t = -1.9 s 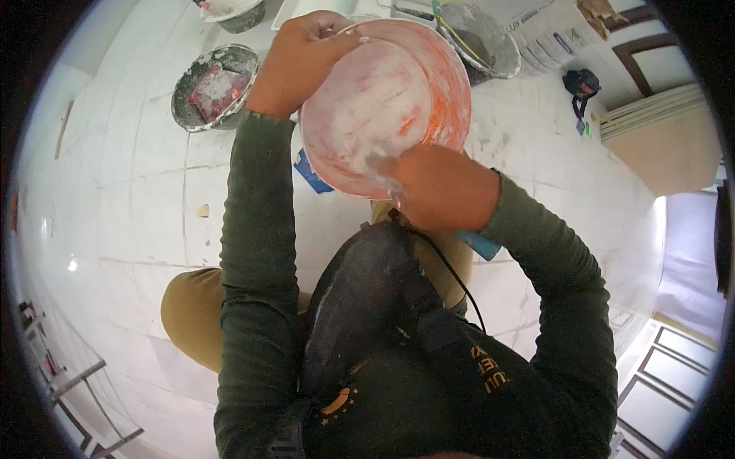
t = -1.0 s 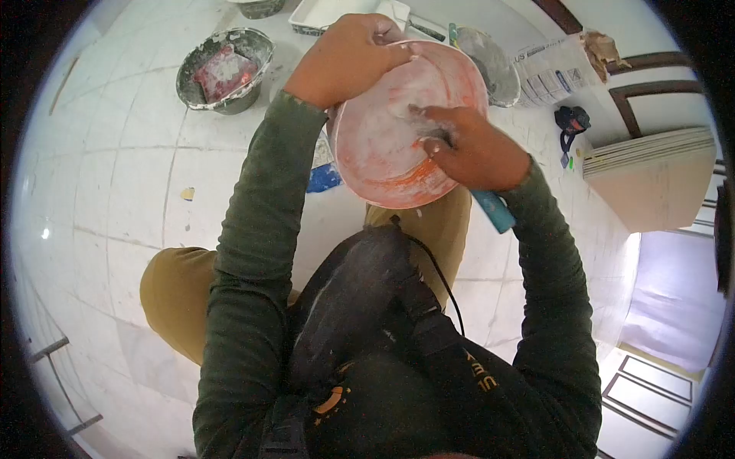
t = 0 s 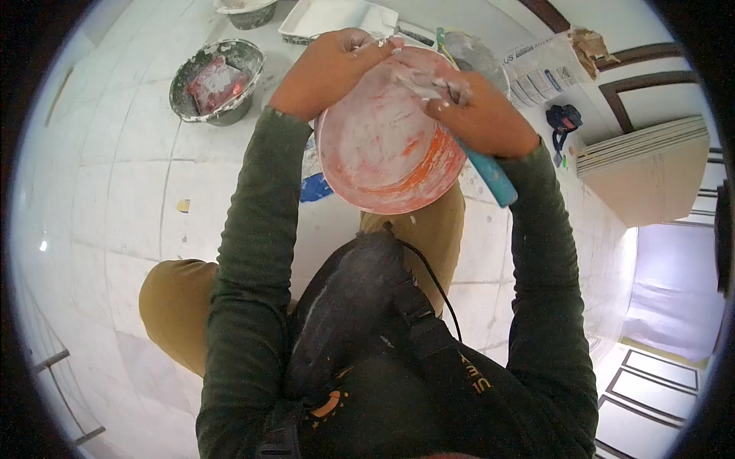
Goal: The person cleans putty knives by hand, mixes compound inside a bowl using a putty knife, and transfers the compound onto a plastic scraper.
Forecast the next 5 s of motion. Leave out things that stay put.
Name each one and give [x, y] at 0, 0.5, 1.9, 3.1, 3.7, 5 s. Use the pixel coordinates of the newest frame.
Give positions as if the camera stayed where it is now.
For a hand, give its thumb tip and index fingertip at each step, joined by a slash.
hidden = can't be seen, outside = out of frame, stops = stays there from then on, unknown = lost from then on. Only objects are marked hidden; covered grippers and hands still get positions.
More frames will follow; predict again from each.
pink plastic bowl: [393, 130] [391, 128] [437, 116] [448, 123] [416, 113] [422, 121]
putty knife with blue handle: [454, 129] [470, 151] [385, 141] [396, 145] [440, 156] [404, 123]
left hand: [391, 49]/[381, 54] [385, 53]/[380, 55] [376, 84]/[390, 59] [384, 70]/[397, 61] [368, 81]/[372, 60] [374, 90]/[371, 64]
right hand: [430, 109]/[415, 84] [453, 129]/[438, 118] [396, 110]/[388, 98] [402, 116]/[393, 95] [439, 131]/[417, 115] [406, 102]/[402, 85]

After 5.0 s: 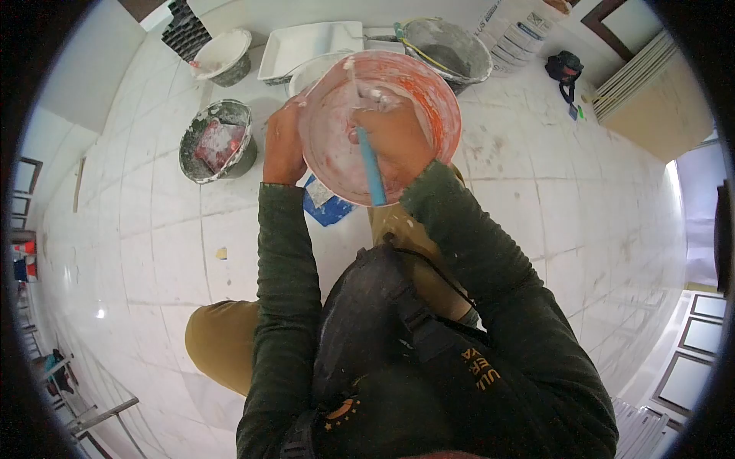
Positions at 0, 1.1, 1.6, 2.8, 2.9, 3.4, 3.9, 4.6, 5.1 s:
pink plastic bowl: [380, 126] [383, 118] [386, 118] [368, 139] [365, 138] [363, 153] stops
putty knife with blue handle: [362, 134] [352, 136] [370, 118] [390, 194] [403, 165] [379, 215] [398, 142] [390, 191] [355, 110]
left hand: [323, 116]/[313, 94] [303, 102]/[309, 91] [305, 94]/[321, 87] [299, 118]/[288, 93] [296, 119]/[285, 93] [304, 122]/[299, 95] [311, 110]/[308, 83] [319, 102]/[322, 84] [312, 92]/[321, 84]
right hand: [354, 116]/[350, 100] [343, 122]/[338, 102] [367, 102]/[360, 82] [385, 201]/[364, 191] [387, 165]/[361, 151] [396, 212]/[367, 209] [385, 146]/[364, 125] [377, 190]/[356, 180] [369, 118]/[344, 118]

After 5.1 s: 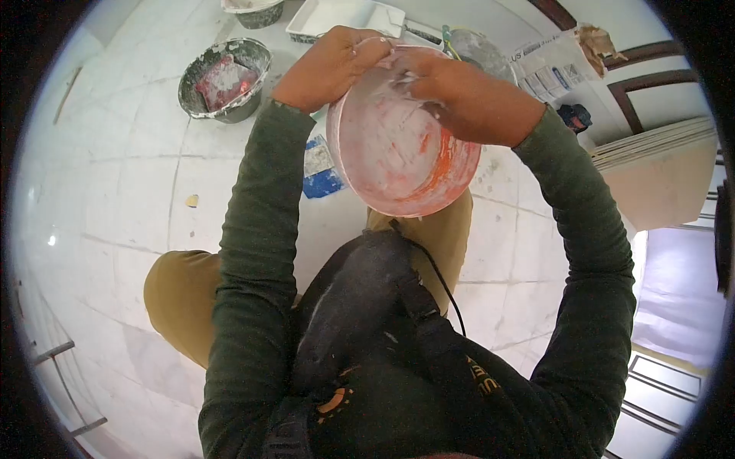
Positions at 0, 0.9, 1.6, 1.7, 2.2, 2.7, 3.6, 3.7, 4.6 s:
pink plastic bowl: [404, 132] [329, 111] [241, 194] [239, 199] [241, 205] stops
putty knife with blue handle: [419, 92] [455, 148] [442, 118] [452, 117] [499, 127] [534, 151] [452, 172] [446, 171] [441, 175]
left hand: [386, 56]/[391, 53] [280, 82]/[286, 61] [216, 217]/[216, 211] [218, 221]/[215, 215] [271, 163]/[262, 155] [425, 156]/[397, 137] [416, 149]/[410, 146] [418, 151]/[413, 147] [316, 158]/[302, 147]
right hand: [429, 104]/[405, 94] [446, 137]/[423, 102] [451, 91]/[432, 86] [464, 91]/[445, 85] [513, 119]/[494, 99] [546, 145]/[532, 126] [447, 162]/[442, 164] [443, 161]/[439, 163] [441, 165]/[435, 165]

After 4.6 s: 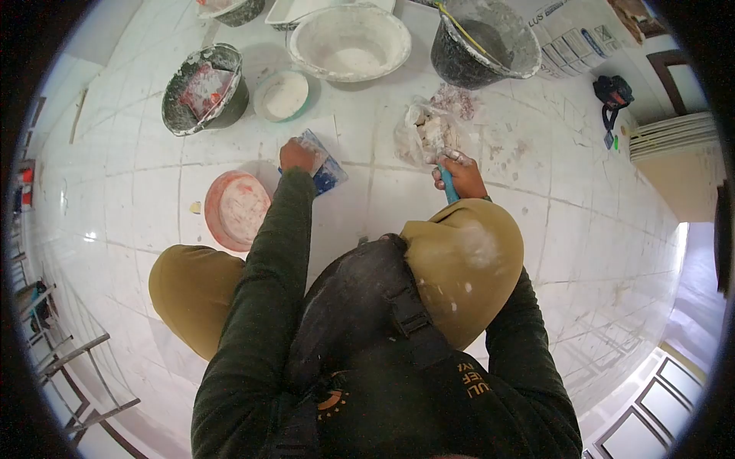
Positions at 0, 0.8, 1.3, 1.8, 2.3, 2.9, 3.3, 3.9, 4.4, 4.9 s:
putty knife with blue handle: [442, 169] [451, 168] [450, 178] [458, 181] [455, 173] [454, 178] [469, 186] [489, 186] [479, 174] [475, 163]
small plaster-covered scraper piece: [312, 153] [432, 130] [442, 148] [434, 126] [436, 133] [439, 133] [409, 114] [427, 139] [429, 140] [428, 154]
left hand: [312, 152]/[296, 142] [426, 142]/[427, 126] [440, 155]/[444, 138] [433, 132]/[431, 120] [429, 141]/[435, 126] [429, 141]/[436, 129] [417, 120]/[414, 112] [416, 152]/[424, 141] [414, 151]/[425, 142] [411, 165]/[421, 158]
right hand: [441, 157]/[436, 156] [455, 161]/[448, 158] [449, 162]/[444, 166] [457, 172]/[451, 166] [445, 175]/[451, 160] [448, 192]/[458, 171] [468, 186]/[473, 160] [479, 190]/[475, 167] [476, 187]/[469, 167] [464, 158]/[464, 164]

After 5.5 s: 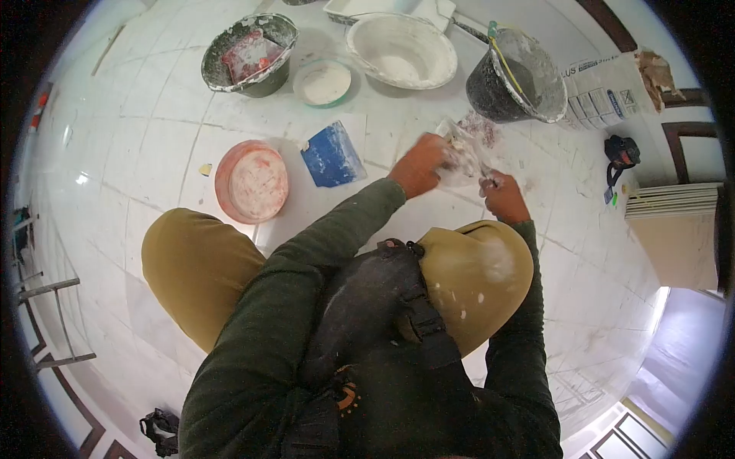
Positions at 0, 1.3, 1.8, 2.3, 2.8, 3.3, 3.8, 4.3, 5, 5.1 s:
putty knife with blue handle: [486, 179] [334, 190] [340, 193] [339, 186] stops
small plaster-covered scraper piece: [451, 157] [389, 152] [387, 161] [369, 164] [345, 177] [338, 177] [337, 168] [339, 170] [340, 158] [341, 154]
left hand: [438, 168]/[447, 160] [345, 181]/[338, 160] [346, 192]/[343, 172] [343, 192]/[339, 178] [348, 198]/[347, 196] [345, 196]/[349, 195] [346, 195]/[347, 199] [344, 191]/[348, 197] [346, 203]/[344, 200] [349, 202]/[347, 199]
right hand: [483, 183]/[479, 178] [389, 159]/[389, 152] [382, 169]/[384, 158] [374, 173]/[374, 157] [354, 190]/[346, 176] [346, 188]/[343, 173] [346, 179]/[342, 167] [346, 176]/[345, 168] [346, 168]/[346, 160] [346, 166]/[347, 159]

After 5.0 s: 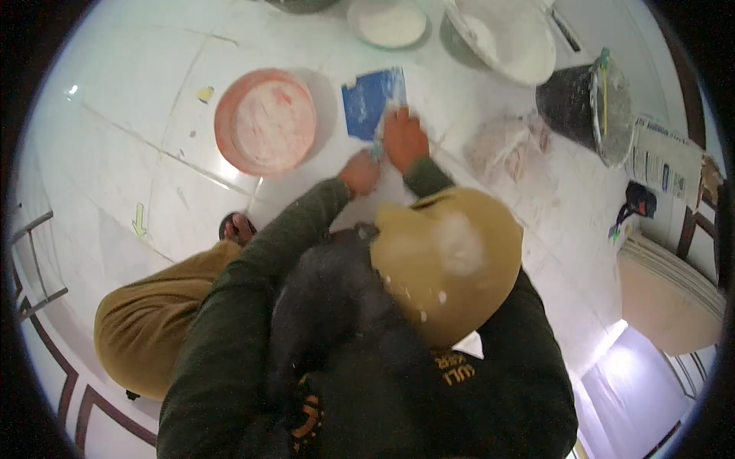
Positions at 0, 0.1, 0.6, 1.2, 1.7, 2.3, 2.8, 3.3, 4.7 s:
small plaster-covered scraper piece: [387, 116] [390, 111] [390, 109] [387, 112] [389, 112] [398, 116] [405, 117] [395, 109] [414, 115]
right hand: [391, 130]/[393, 120] [392, 129]/[395, 119] [394, 131]/[397, 118] [390, 125]/[394, 115] [391, 118]/[398, 113] [397, 128]/[402, 123] [399, 132]/[406, 126] [397, 120]/[403, 112] [417, 119]/[419, 111]

